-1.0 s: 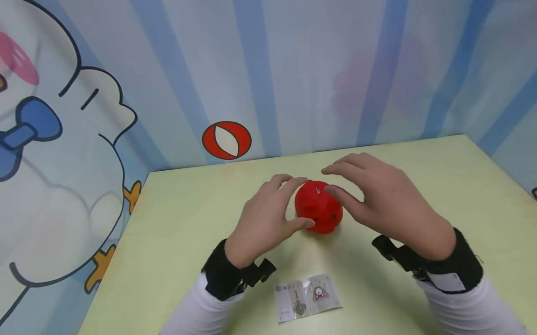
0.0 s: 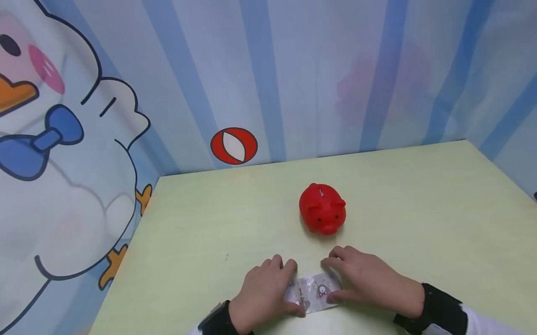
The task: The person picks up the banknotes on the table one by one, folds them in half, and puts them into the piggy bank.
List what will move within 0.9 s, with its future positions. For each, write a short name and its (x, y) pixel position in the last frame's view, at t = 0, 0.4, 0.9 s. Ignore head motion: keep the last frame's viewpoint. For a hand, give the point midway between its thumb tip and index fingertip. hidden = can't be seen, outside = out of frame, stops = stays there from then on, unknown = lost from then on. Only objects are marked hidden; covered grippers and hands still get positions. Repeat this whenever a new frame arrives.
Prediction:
grey-green toy banknote: (312, 293) (315, 294) (322, 192)
left hand: (297, 284) (300, 274) (293, 192)
right hand: (320, 274) (330, 278) (346, 185)

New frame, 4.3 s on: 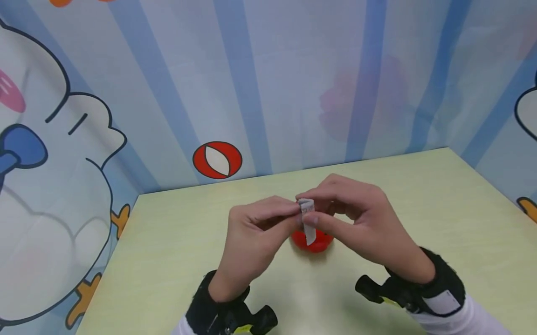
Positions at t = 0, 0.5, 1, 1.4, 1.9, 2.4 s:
grey-green toy banknote: (308, 220) (312, 199) (318, 190) (316, 195) (311, 195) (308, 197)
left hand: (300, 208) (307, 206) (304, 197) (308, 213) stops
right hand: (302, 207) (307, 199) (316, 189) (312, 192) (307, 196) (302, 193)

